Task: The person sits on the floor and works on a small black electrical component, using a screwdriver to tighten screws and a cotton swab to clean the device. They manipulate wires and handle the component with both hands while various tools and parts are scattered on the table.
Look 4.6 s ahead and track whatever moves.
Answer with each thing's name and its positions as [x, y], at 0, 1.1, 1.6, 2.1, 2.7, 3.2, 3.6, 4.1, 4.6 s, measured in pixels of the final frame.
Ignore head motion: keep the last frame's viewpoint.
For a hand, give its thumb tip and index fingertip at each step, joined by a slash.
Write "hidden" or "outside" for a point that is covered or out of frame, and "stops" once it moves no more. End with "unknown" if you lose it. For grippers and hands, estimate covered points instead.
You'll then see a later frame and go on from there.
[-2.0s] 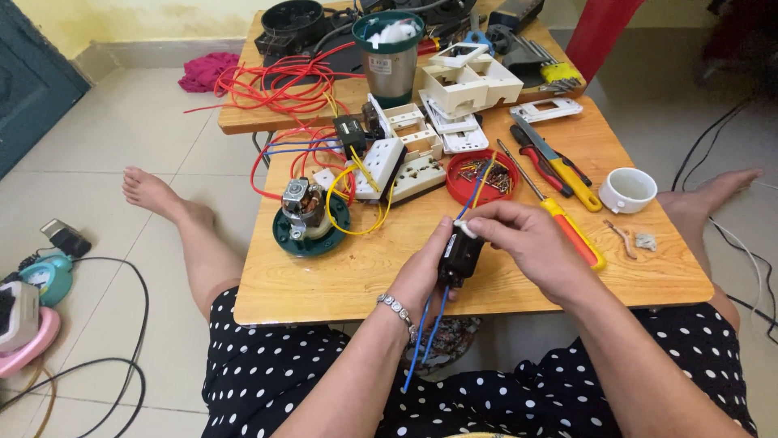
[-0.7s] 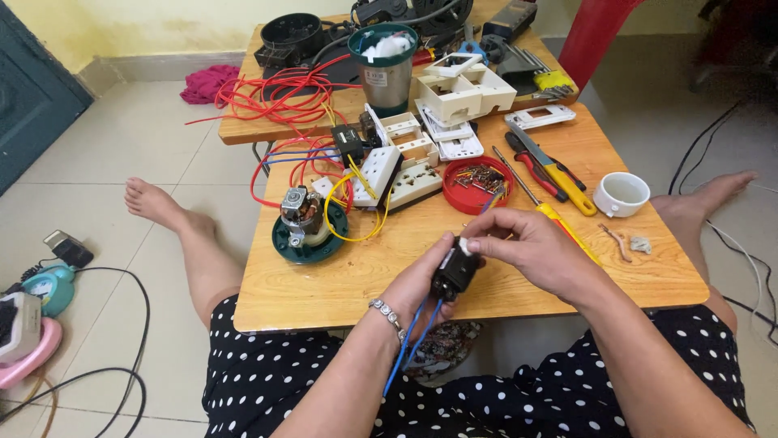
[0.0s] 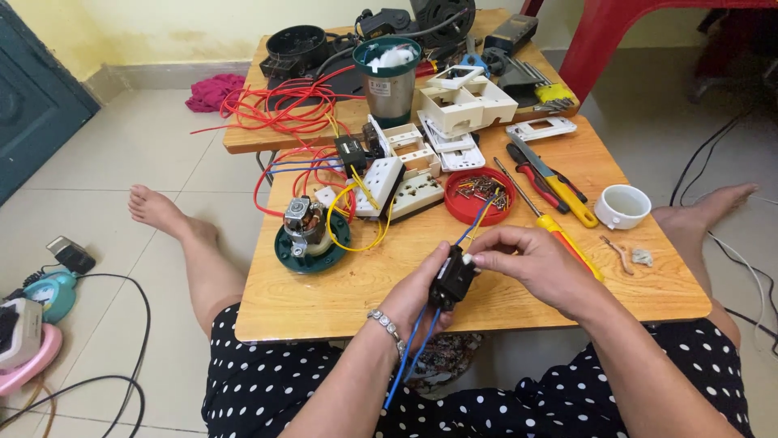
black electrical component with blue and yellow wires: [452, 280] [467, 271] [467, 274] [469, 277] [463, 276] [447, 255] [461, 261] [468, 266] [458, 266]
small white cotton wad: [468, 259] [483, 240] [474, 242] [474, 243] [480, 242] [465, 240] [499, 219] [492, 222] [490, 223]
left hand: [450, 237]/[455, 276] [477, 263]/[468, 246] [483, 264]/[472, 248] [483, 270]/[470, 252] [480, 266]/[468, 256] [468, 267]/[444, 250] [471, 277]/[454, 248] [479, 279]/[480, 228] [468, 275]/[471, 246]
right hand: [476, 264]/[468, 253] [490, 245]/[489, 233] [484, 248]/[480, 239] [483, 244]/[478, 238] [484, 243]/[482, 241] [463, 241]/[468, 243] [501, 217]/[503, 219] [491, 222]/[495, 221] [485, 214]/[492, 224]

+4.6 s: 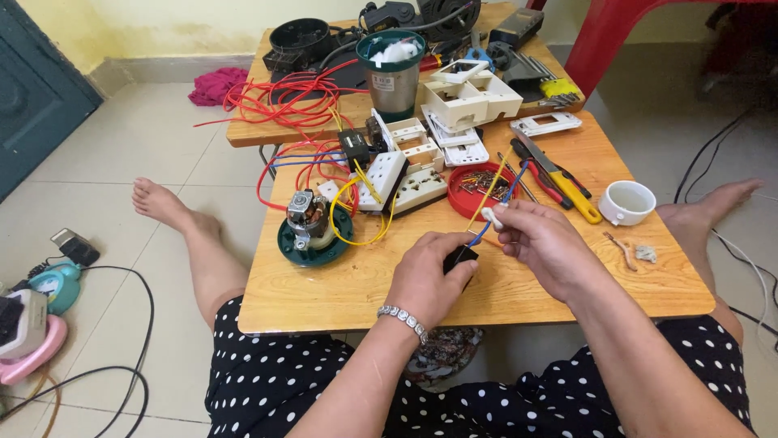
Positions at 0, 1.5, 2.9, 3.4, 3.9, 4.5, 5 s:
black electrical component with blue and yellow wires: [459, 259] [478, 289] [458, 291] [439, 259] [427, 253] [432, 256] [436, 260]
small white cotton wad: [492, 217] [494, 222] [499, 199] [524, 190] [462, 209] [442, 234] [447, 244]
left hand: [470, 269]/[473, 240] [488, 283]/[490, 262] [476, 283]/[479, 269] [435, 221]/[455, 225] [415, 217]/[442, 214] [416, 226]/[434, 216] [417, 228]/[431, 219]
right hand: [488, 208]/[494, 217] [487, 212]/[493, 217] [500, 201]/[505, 206] [528, 185]/[534, 194] [463, 209]/[464, 205] [446, 241]/[446, 233] [453, 252]/[454, 248]

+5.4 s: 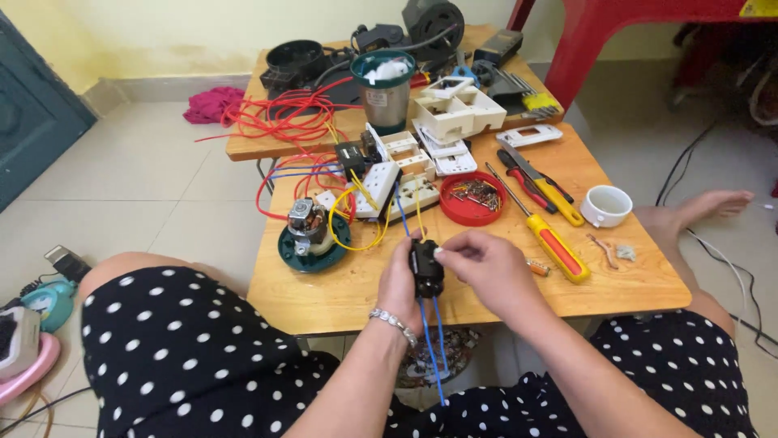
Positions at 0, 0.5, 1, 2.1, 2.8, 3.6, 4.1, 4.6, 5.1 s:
black electrical component with blue and yellow wires: [427, 268] [432, 274] [438, 280] [445, 278] [441, 277] [429, 270] [435, 273] [438, 276] [443, 281]
small white cotton wad: [438, 252] [444, 256] [448, 259] [457, 252] [450, 252] [449, 270] [437, 274] [438, 264] [441, 257]
left hand: [409, 238]/[421, 231] [413, 245]/[423, 237] [422, 250]/[434, 242] [427, 247]/[439, 241] [424, 247]/[439, 239] [409, 243]/[420, 238] [415, 242]/[423, 235] [421, 242]/[427, 235] [426, 247]/[434, 240]
right hand: [444, 256]/[444, 252] [452, 264]/[446, 251] [458, 270]/[454, 259] [462, 260]/[463, 259] [457, 257]/[458, 256] [455, 277]/[455, 272] [442, 283]/[444, 278] [444, 274]/[447, 272] [445, 265]/[448, 262]

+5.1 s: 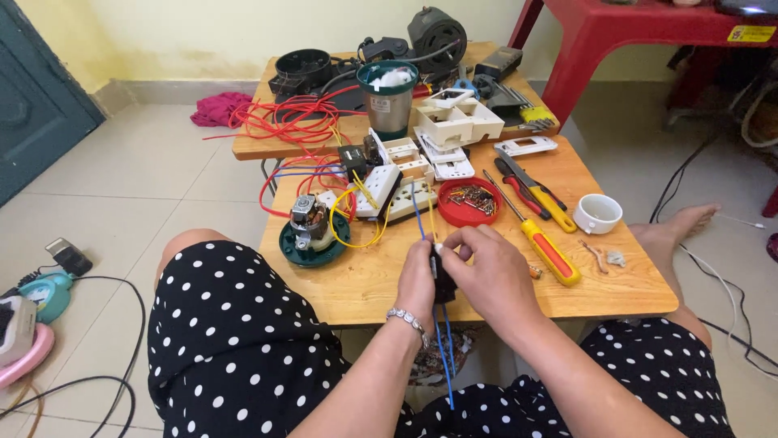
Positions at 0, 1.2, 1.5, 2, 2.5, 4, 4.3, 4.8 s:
small white cotton wad: [439, 248] [459, 255] [461, 262] [449, 257] [456, 249] [447, 255] stops
left hand: [425, 240]/[433, 235] [445, 247]/[455, 243] [430, 242]/[441, 236] [427, 244]/[435, 241] [428, 246]/[437, 243] [430, 243]/[443, 247] [428, 249]/[446, 250] [434, 245]/[446, 246]
right hand: [443, 256]/[446, 253] [469, 258]/[464, 254] [468, 265]/[467, 263] [447, 270]/[449, 256] [459, 252]/[455, 245] [445, 262]/[438, 249] [450, 255]/[441, 244] [454, 254]/[446, 246]

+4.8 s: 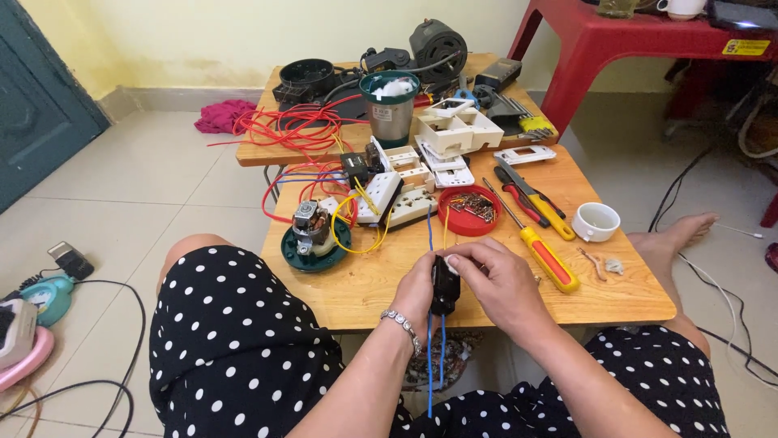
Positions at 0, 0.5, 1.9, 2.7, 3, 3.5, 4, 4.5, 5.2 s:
black electrical component with blue and yellow wires: [445, 285] [462, 278] [473, 288] [457, 285] [447, 282] [447, 279] [450, 285] stops
small white cotton wad: [447, 259] hidden hidden [476, 266] [471, 266] [470, 270] [469, 273] [471, 291] hidden
left hand: [435, 252]/[447, 252] [457, 252]/[447, 248] [466, 254]/[453, 262] [449, 251]/[446, 253] [440, 250]/[437, 251] [439, 248]/[439, 248] [448, 255]/[444, 251] [458, 262]/[451, 253] [458, 262]/[452, 255]
right hand: [454, 261]/[446, 253] [470, 257]/[464, 248] [485, 256]/[480, 259] [476, 251]/[471, 253] [470, 278]/[466, 258] [472, 272]/[472, 273] [478, 269]/[471, 267] [469, 278]/[471, 294] [471, 283]/[472, 284]

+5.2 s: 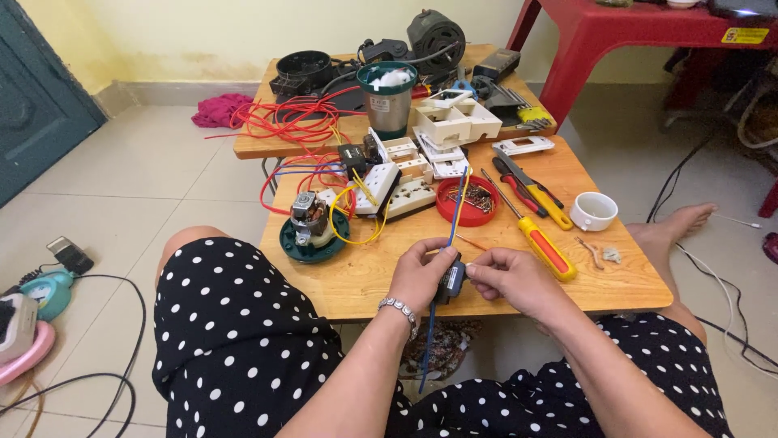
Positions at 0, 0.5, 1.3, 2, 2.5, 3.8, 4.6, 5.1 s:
black electrical component with blue and yellow wires: [450, 277] [448, 271] [445, 272] [453, 271] [449, 267] [455, 263] [461, 266] [457, 260]
left hand: [457, 251]/[450, 244] [444, 239]/[442, 240] [445, 241]/[440, 239] [449, 240]/[445, 238] [448, 236]/[444, 235] [464, 239]/[452, 227] [474, 249]/[462, 230] [469, 243]/[456, 225]
right hand: [470, 271]/[471, 273] [469, 257]/[469, 254] [467, 265]/[467, 255] [473, 251]/[470, 260] [469, 257]/[469, 252] [473, 257]/[473, 263] [475, 270]/[476, 267] [469, 261]/[474, 261]

